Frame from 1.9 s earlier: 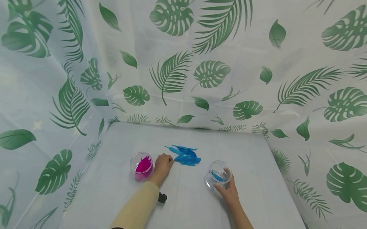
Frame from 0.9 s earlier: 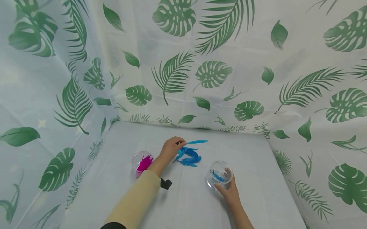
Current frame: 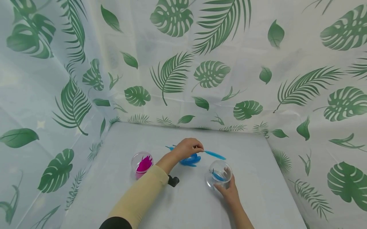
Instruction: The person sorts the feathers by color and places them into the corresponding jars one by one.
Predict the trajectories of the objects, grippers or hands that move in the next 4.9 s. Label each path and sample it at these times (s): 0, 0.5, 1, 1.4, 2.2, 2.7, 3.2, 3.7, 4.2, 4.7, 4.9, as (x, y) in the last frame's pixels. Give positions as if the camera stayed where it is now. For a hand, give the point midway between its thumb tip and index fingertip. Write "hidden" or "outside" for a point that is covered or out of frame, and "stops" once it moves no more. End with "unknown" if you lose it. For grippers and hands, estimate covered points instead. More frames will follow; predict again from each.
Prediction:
slender light blue feather: (215, 155) (214, 163) (219, 174) stops
broad blue feather: (192, 160) (192, 160) (192, 160) (192, 160) (192, 160) (192, 160) (190, 162) (188, 160) (190, 156) (201, 148) (207, 148)
left hand: (209, 151) (212, 156) (220, 167) (221, 168) (202, 147) (184, 158) (184, 163) (184, 161) (185, 156) (194, 147) (199, 146)

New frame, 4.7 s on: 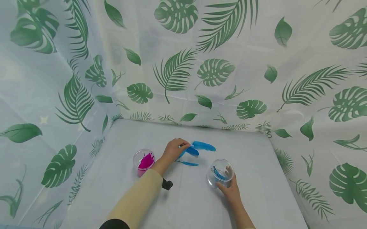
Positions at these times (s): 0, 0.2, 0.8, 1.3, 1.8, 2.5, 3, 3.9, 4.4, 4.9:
broad blue feather: (204, 146) (209, 147) (216, 157) (219, 167) (222, 168) (219, 170) stops
left hand: (196, 145) (202, 144) (209, 151) (213, 159) (216, 161) (209, 155) (184, 153) (182, 159) stops

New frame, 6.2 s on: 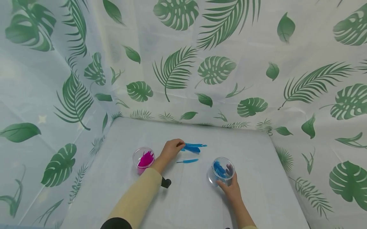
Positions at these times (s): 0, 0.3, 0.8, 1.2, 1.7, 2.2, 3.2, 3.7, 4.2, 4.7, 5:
narrow blue feather: (196, 145) (201, 142) (210, 146) (214, 156) (219, 167) (220, 169) hidden hidden hidden hidden hidden
small light blue feather: (190, 161) (190, 161) (190, 161) (190, 161) (190, 161) (190, 161) (190, 161) (190, 161) (189, 160) (194, 150) (203, 141)
left hand: (191, 145) (195, 140) (203, 141) (211, 149) (219, 159) (220, 161) (187, 160) (186, 161) (186, 160) (191, 150) (197, 141)

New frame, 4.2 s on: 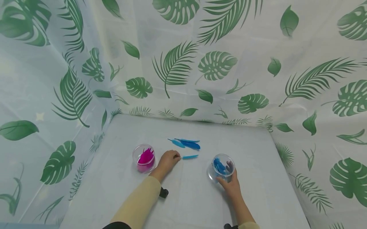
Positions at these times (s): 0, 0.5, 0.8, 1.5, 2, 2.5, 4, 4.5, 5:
small light blue feather: (190, 157) (195, 148) (203, 138) (214, 155) (219, 163) (221, 167) hidden hidden hidden
short light blue feather: (178, 143) (178, 143) (178, 143) (178, 143) (178, 143) (178, 143) (179, 147) (191, 143) (207, 135)
left hand: (187, 157) (191, 147) (197, 138) (211, 150) (220, 158) (223, 160) (179, 148) (191, 144) (205, 134)

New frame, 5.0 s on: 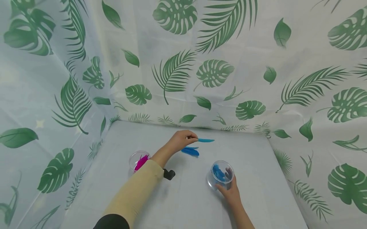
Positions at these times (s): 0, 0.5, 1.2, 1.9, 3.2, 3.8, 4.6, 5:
short light blue feather: (206, 141) (211, 150) (214, 161) (219, 173) hidden hidden hidden hidden
left hand: (204, 140) (209, 147) (215, 158) (224, 170) (184, 147) (183, 155) (184, 152) (188, 143)

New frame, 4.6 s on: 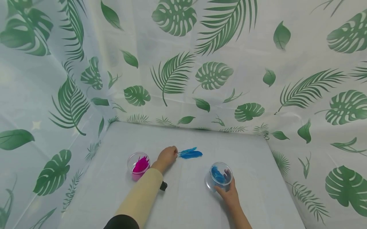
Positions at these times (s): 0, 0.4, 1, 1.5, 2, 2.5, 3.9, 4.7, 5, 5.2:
long thin blue feather: (188, 150) (193, 148) (210, 147) (210, 156) (213, 166) (217, 173) hidden hidden hidden hidden
left hand: (183, 153) (187, 145) (200, 140) (205, 143) (213, 154) (220, 166) (188, 155) (188, 157) (188, 156) (190, 152)

